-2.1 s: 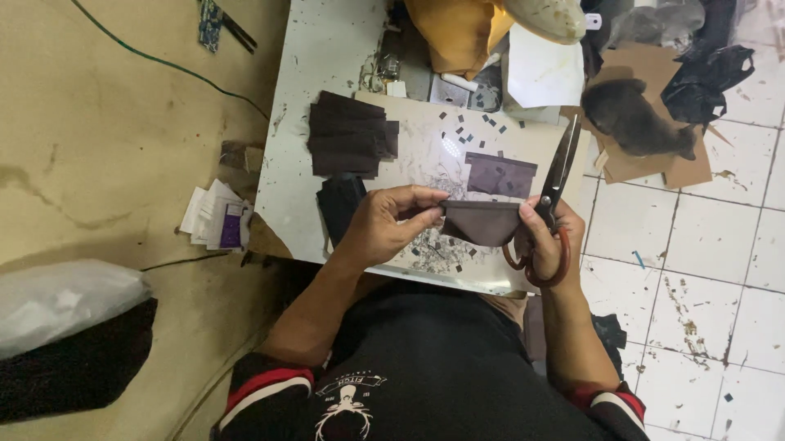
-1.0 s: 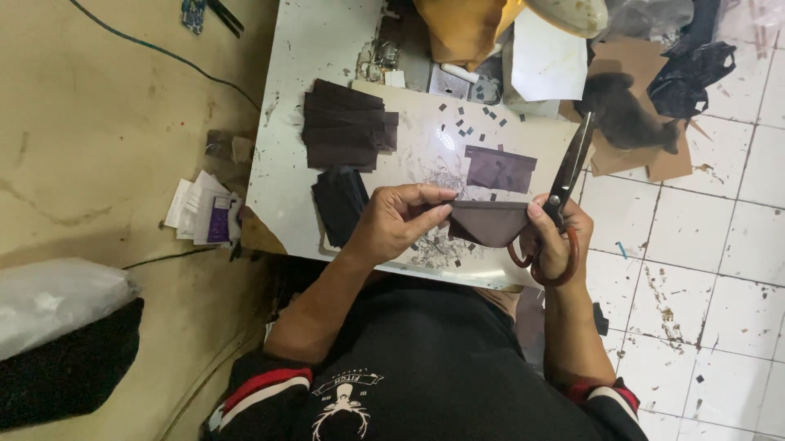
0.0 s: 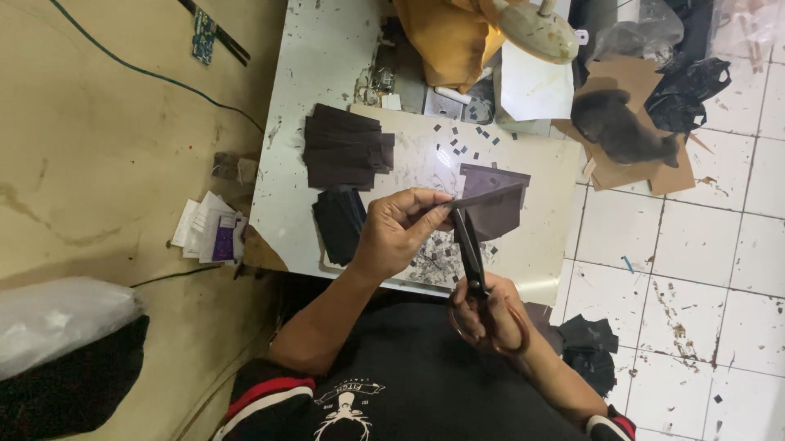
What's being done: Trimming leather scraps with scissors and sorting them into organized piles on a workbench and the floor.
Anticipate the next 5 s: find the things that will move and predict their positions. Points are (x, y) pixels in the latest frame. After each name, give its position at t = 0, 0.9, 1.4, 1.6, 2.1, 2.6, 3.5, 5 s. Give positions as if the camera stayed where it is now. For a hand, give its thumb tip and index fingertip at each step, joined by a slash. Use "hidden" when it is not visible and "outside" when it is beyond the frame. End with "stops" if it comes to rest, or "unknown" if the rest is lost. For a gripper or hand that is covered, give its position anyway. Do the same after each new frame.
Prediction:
large scissors with red-brown handles: (477, 289) (468, 281) (498, 241) (474, 227) (500, 216) (484, 261) (485, 263) (518, 237)
brown leather piece with folded edge: (491, 211) (481, 206) (467, 227) (449, 246) (449, 261) (456, 249) (454, 249) hidden
left hand: (447, 209)/(451, 197) (445, 207)/(452, 197) (441, 216)/(450, 188) (441, 222)/(448, 210) (459, 236)/(462, 207) (460, 214)/(455, 180) (460, 218)/(454, 182) (470, 176)/(466, 170)
right hand: (503, 285)/(456, 299) (478, 277)/(447, 291) (464, 240)/(480, 228) (454, 225)/(463, 216) (472, 226)/(477, 216) (462, 265)/(467, 252) (472, 262)/(472, 270) (506, 237)/(495, 240)

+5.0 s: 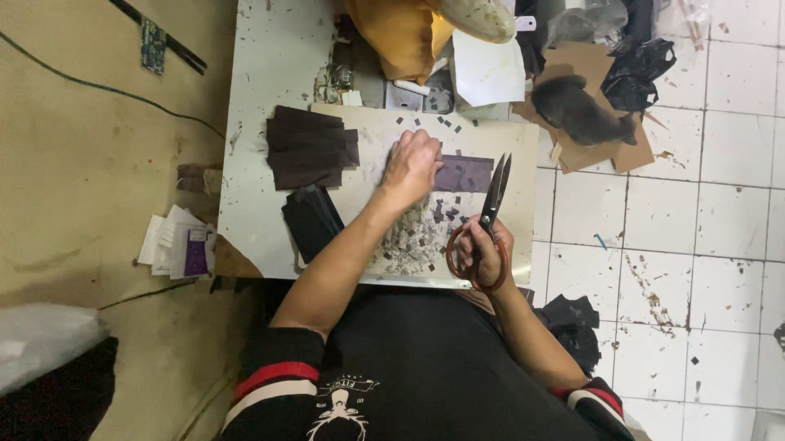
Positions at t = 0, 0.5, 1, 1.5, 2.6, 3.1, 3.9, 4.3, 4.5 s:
large scissors with red-brown handles: (487, 220) (514, 211) (468, 197) (450, 200) (428, 273) stops
brown leather piece with folded edge: (462, 174) (456, 188) (419, 225) (404, 230) (417, 198) (427, 197) stops
left hand: (438, 167)/(433, 161) (441, 196)/(441, 187) (377, 228)/(381, 207) (359, 231)/(362, 205) (387, 202)/(389, 185) (398, 200)/(402, 187) stops
right hand: (476, 222)/(466, 226) (492, 212)/(496, 199) (446, 198)/(445, 203) (428, 203)/(428, 209) (447, 272)/(409, 291) (450, 267)/(413, 285) stops

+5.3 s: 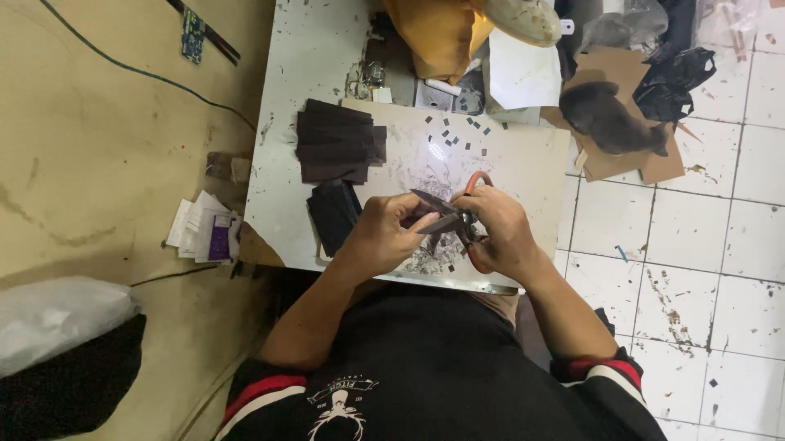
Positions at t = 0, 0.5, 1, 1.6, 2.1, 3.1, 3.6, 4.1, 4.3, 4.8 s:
large scissors with red-brown handles: (461, 218) (485, 209) (489, 214) (480, 265) (479, 267) (547, 194) (535, 182) (530, 171) stops
brown leather piece with folded edge: (439, 225) (448, 221) (446, 250) (451, 247) (448, 248) (334, 149) hidden hidden hidden hidden
bunch of tiny dark leather clippings: (449, 252) (449, 252) (449, 252) (449, 252) (449, 252) (449, 252) (449, 252) (449, 252) (457, 209) (442, 212)
left hand: (436, 214)/(433, 219) (441, 221)/(450, 217) (442, 227)/(448, 208) (449, 223)/(454, 193) (446, 222)/(451, 193) (326, 148)/(329, 139) (436, 217)/(423, 182) (448, 145)/(440, 112) (450, 173)/(455, 142) (447, 262)/(419, 213)
right hand: (451, 220)/(449, 206) (454, 206)/(457, 205) (465, 218)/(469, 213) (457, 263)/(461, 265) (459, 262)/(461, 267) (531, 204)/(551, 180) (526, 190)/(539, 170) (462, 148)/(468, 122) (456, 177)/(451, 160) (438, 192)/(425, 169)

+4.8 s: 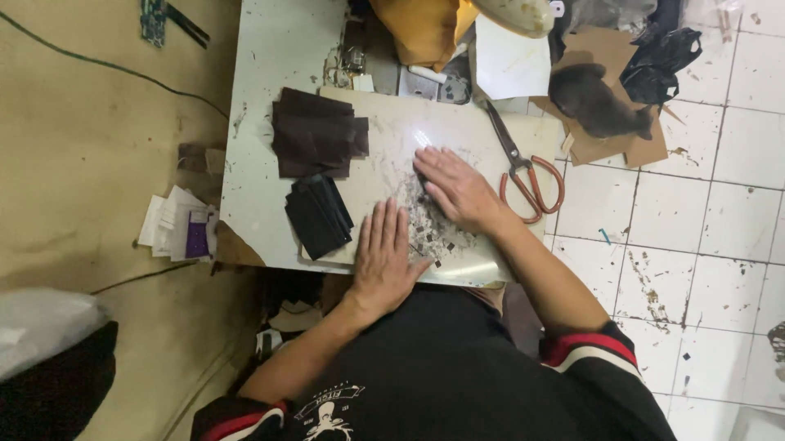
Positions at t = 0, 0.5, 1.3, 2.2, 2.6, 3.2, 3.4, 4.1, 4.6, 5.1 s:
bunch of tiny dark leather clippings: (428, 211) (454, 228) (456, 242) (457, 242) (457, 279) (466, 272) (468, 285) (468, 301) (455, 299) (453, 297)
left hand: (434, 259)/(404, 210) (448, 244)/(455, 206) (446, 298)/(460, 308) (453, 288)/(466, 297) (463, 291)/(476, 301) (468, 290)/(489, 297) (470, 291)/(486, 296) (467, 283)/(484, 287) (459, 277)/(476, 280) (456, 277)/(467, 279)
right hand: (424, 187)/(410, 163) (461, 207)/(450, 181) (418, 254)/(417, 242) (434, 190)/(435, 187) (454, 258)/(440, 251) (462, 252)/(460, 248) (467, 236)/(460, 227) (475, 252)/(472, 236) (463, 304)/(460, 293) (472, 324)/(467, 310)

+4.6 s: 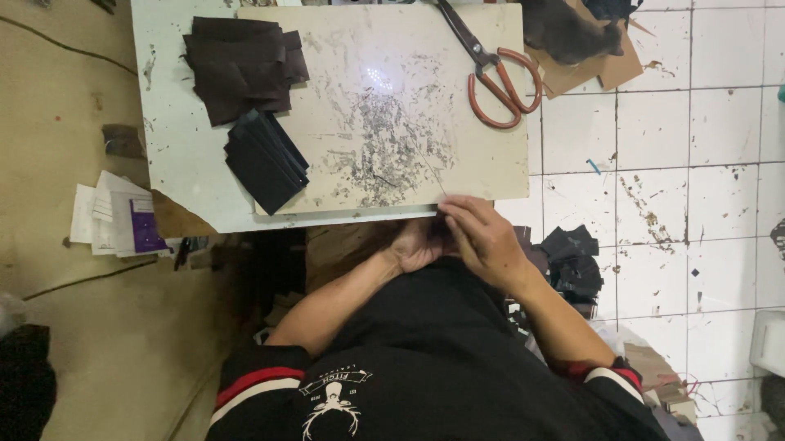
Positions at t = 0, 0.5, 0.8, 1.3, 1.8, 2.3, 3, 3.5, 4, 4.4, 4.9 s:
stack of black leather pieces: (265, 160) (265, 160) (265, 160) (265, 160) (265, 160) (265, 160) (265, 160) (263, 147) (277, 139) (265, 149) (281, 135)
bunch of tiny dark leather clippings: (439, 228) (433, 229) (423, 228) (425, 228) (481, 196) (474, 94) hidden hidden hidden hidden hidden
left hand: (440, 206)/(459, 206) (438, 211)/(451, 211) (440, 207)/(452, 209) (470, 207)/(477, 212) (550, 229)/(547, 205) (565, 218)/(577, 189) (443, 135)/(453, 135) (290, 188)/(269, 176) (266, 178)/(238, 156) (267, 194)/(242, 161) (218, 165)/(187, 144)
right hand: (444, 220)/(438, 208) (459, 241)/(450, 225) (447, 234)/(443, 220) (480, 228)/(466, 222) (555, 190)/(542, 185) (567, 83)/(532, 85) (540, 128)/(525, 136) (439, 153)/(442, 142) (310, 179)/(304, 150) (296, 188)/(253, 165) (268, 161)/(264, 134)

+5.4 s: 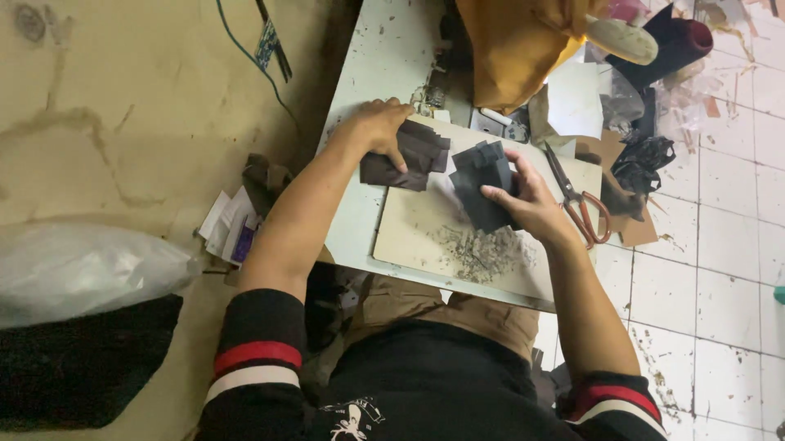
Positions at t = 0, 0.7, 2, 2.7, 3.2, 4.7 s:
stack of brown leather pieces: (405, 156) (447, 202) (644, 380) (663, 437) (604, 416) (573, 384)
stack of black leather pieces: (486, 186) (457, 172) (546, 367) (583, 414) hidden hidden
left hand: (403, 171)/(410, 114) (433, 188)/(447, 183) (658, 392)/(666, 357) outside/(672, 414) (623, 437)/(617, 434) (634, 430)/(628, 437)
right hand: (476, 191)/(489, 150) (474, 153)/(458, 162) (600, 380)/(660, 377) (645, 428)/(661, 437) (607, 414)/(609, 424) (573, 386)/(578, 396)

